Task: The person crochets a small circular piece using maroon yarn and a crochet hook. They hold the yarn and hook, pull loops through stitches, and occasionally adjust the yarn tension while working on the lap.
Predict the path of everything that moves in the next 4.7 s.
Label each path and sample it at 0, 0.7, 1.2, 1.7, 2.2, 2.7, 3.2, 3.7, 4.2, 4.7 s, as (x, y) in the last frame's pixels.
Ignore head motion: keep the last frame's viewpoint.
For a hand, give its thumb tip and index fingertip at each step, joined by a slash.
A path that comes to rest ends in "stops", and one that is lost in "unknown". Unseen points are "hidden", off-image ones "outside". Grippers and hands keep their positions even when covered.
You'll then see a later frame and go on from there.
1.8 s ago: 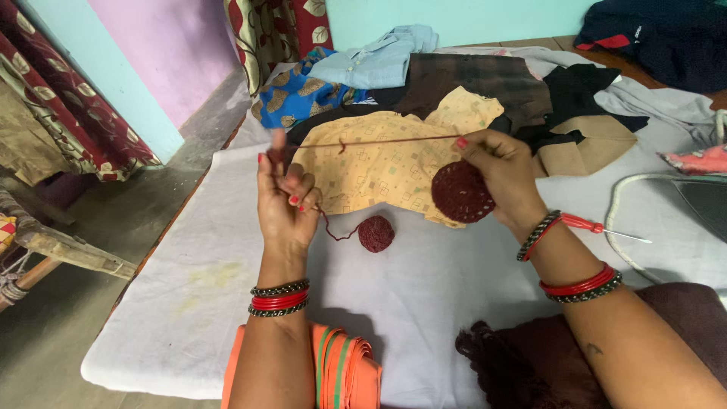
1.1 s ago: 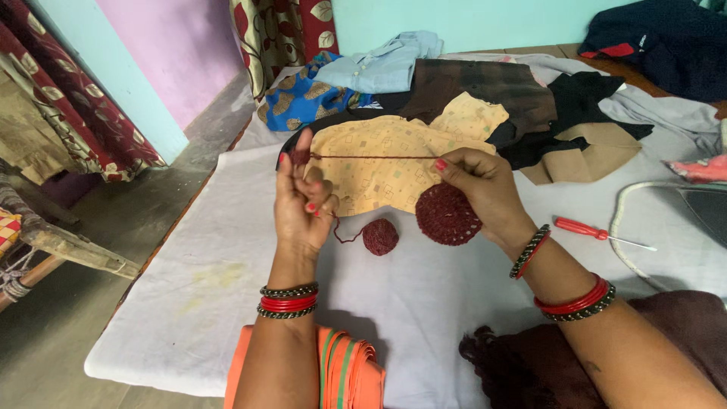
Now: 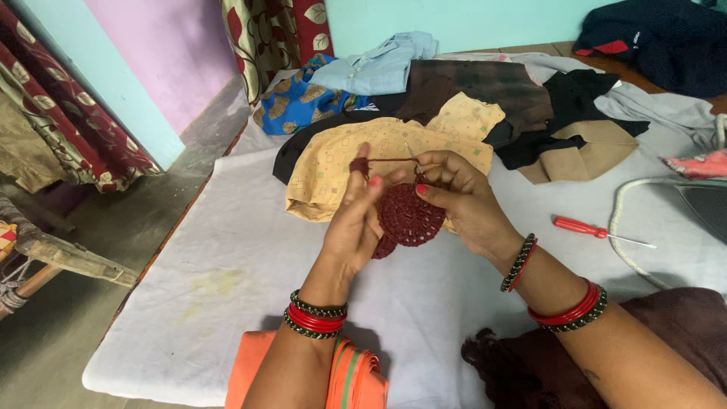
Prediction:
maroon crochet circle: (410, 215) (387, 215) (386, 217) (379, 213) (380, 212) (387, 206) (395, 208) (388, 211) (394, 208) (403, 215)
thin metal crochet hook: (415, 161) (404, 172) (407, 175) (394, 182) (391, 185) (397, 178) (411, 187) (412, 180) (416, 178) (403, 176)
left hand: (376, 186)/(368, 154) (385, 201)/(332, 140) (385, 197)/(330, 140) (370, 187)/(331, 140) (369, 187)/(327, 143) (388, 188)/(326, 142) (396, 195)/(325, 138) (385, 193)/(326, 138) (392, 196)/(359, 141) (404, 199)/(382, 150)
right hand: (420, 189)/(416, 163) (420, 195)/(413, 171) (421, 192)/(408, 171) (440, 191)/(407, 179) (441, 199)/(403, 185) (434, 196)/(408, 178) (426, 189)/(417, 173) (449, 184)/(423, 174) (436, 187)/(422, 179) (441, 184)/(411, 171)

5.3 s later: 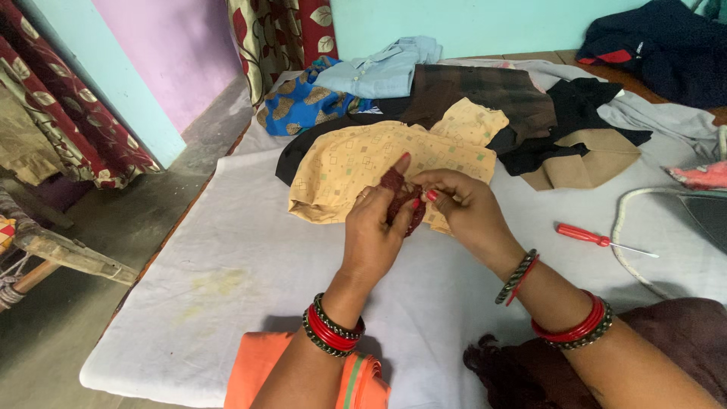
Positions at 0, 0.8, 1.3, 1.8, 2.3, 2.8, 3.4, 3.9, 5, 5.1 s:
maroon crochet circle: (407, 211) (385, 221) (394, 225) (402, 223) (387, 222) (391, 221) (394, 224) (396, 225) (411, 224) (406, 227)
thin metal crochet hook: (418, 189) (419, 184) (422, 186) (410, 180) (468, 169) (416, 181) stops
left hand: (408, 207)/(399, 160) (381, 193)/(384, 170) (395, 204)/(396, 172) (402, 199)/(378, 185) (385, 194)/(356, 175) (388, 196)/(368, 172) (391, 199)/(390, 183) (393, 202)/(395, 181) (410, 207)/(348, 147) (405, 201)/(336, 145)
right hand: (430, 195)/(416, 181) (443, 186)/(427, 179) (438, 189)/(426, 183) (429, 196)/(419, 183) (462, 170)/(447, 162) (447, 188)/(429, 181) (450, 189)/(428, 183) (448, 189)/(427, 184) (432, 195)/(422, 181) (435, 192)/(425, 179)

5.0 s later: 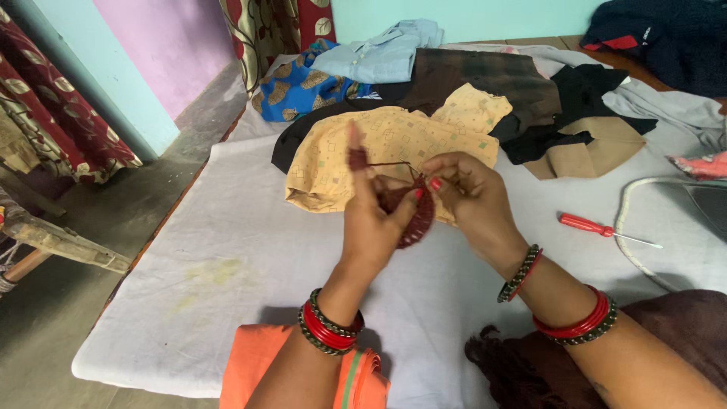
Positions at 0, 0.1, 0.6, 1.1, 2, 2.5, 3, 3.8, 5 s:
maroon crochet circle: (411, 214) (407, 217) (391, 214) (395, 213) (395, 213) (397, 213) (399, 215) (407, 219) (404, 218)
left hand: (411, 196)/(347, 133) (406, 190)/(334, 130) (387, 185)/(310, 125) (391, 187)/(387, 160) (390, 185)/(387, 160) (391, 187)/(392, 167) (396, 189)/(330, 130) (407, 192)/(402, 153) (408, 196)/(405, 161)
right hand: (433, 184)/(423, 169) (437, 181)/(427, 167) (455, 172)/(437, 164) (451, 176)/(432, 168) (446, 174)/(430, 166) (447, 177)/(430, 166) (422, 189)/(410, 169) (422, 195)/(417, 178) (440, 182)/(429, 174)

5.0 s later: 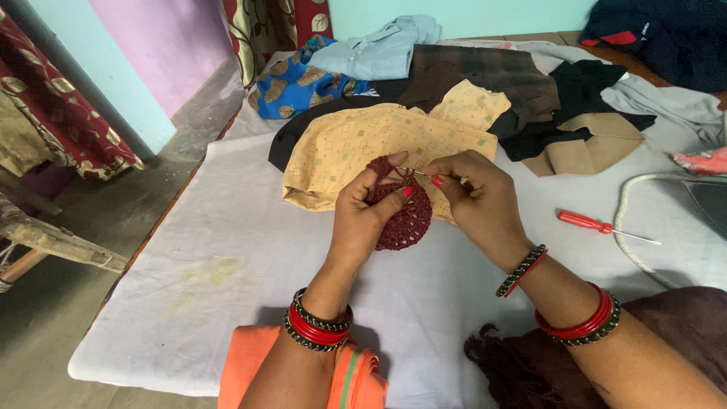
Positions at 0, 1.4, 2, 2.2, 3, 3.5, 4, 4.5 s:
maroon crochet circle: (403, 216) (411, 213) (397, 212) (396, 213) (397, 213) (392, 215) (376, 218) (402, 223)
left hand: (407, 193)/(404, 158) (412, 196)/(349, 131) (374, 174)/(375, 163) (367, 173)/(383, 173) (402, 192)/(397, 153) (394, 191)/(395, 158) (377, 191)/(387, 174) (408, 202)/(403, 165)
right hand: (439, 179)/(428, 171) (432, 187)/(424, 171) (423, 191)/(414, 185) (424, 191)/(417, 182) (436, 181)/(426, 169) (443, 181)/(428, 171) (438, 194)/(426, 185) (432, 192)/(423, 180)

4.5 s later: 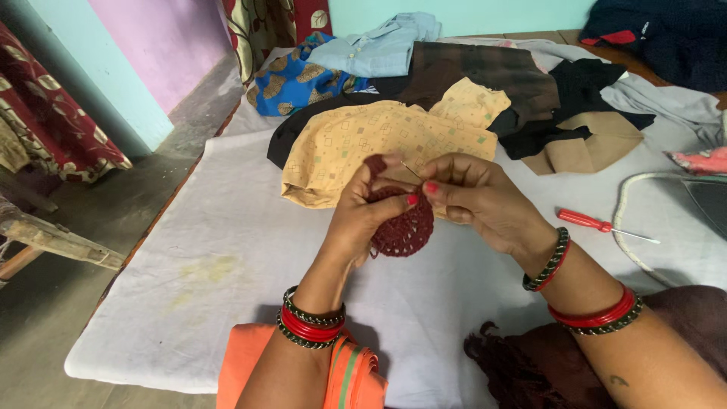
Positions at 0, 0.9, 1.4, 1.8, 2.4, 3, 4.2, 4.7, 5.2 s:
maroon crochet circle: (401, 223) (393, 221) (398, 224) (393, 227) (391, 228) (409, 224) (436, 213) (415, 214) (418, 222)
thin metal crochet hook: (412, 173) (403, 189) (423, 188) (420, 187) (422, 192) (418, 188) (440, 161) (424, 180) (432, 174)
left hand: (407, 201)/(402, 164) (397, 203)/(348, 138) (405, 203)/(364, 138) (397, 207)/(361, 137) (396, 209)/(400, 170) (407, 207)/(349, 140) (450, 240)/(386, 148) (399, 187)/(385, 148) (409, 201)/(392, 153)
right hand: (431, 192)/(423, 179) (432, 199)/(419, 189) (438, 195)/(425, 180) (446, 194)/(428, 183) (444, 201)/(428, 189) (453, 198)/(425, 181) (450, 182)/(449, 178) (449, 189)/(445, 179) (443, 188)/(435, 175)

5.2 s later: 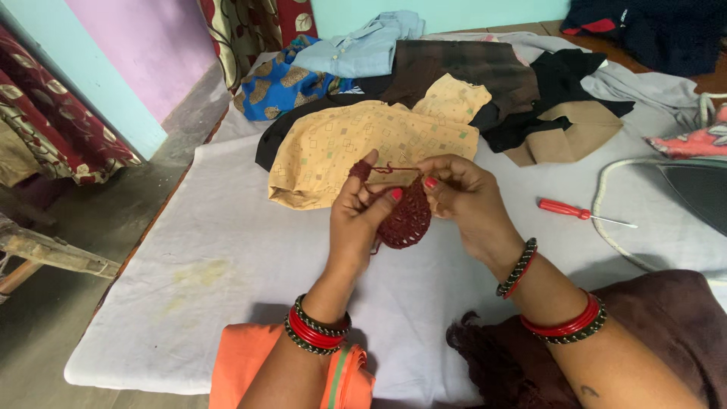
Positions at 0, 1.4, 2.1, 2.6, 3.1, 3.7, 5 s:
thin metal crochet hook: (415, 169) (408, 176) (408, 177) (415, 185) (419, 180) (416, 174) (411, 186)
left hand: (393, 196)/(375, 150) (395, 192)/(368, 149) (379, 188)/(368, 151) (392, 196)/(389, 166) (404, 204)/(404, 176) (396, 196)/(380, 177) (404, 207)/(388, 158)
right hand: (427, 182)/(418, 170) (441, 193)/(420, 174) (449, 184)/(425, 171) (438, 189)/(426, 183) (441, 185)/(428, 177) (445, 179)/(432, 168) (435, 188)/(423, 181)

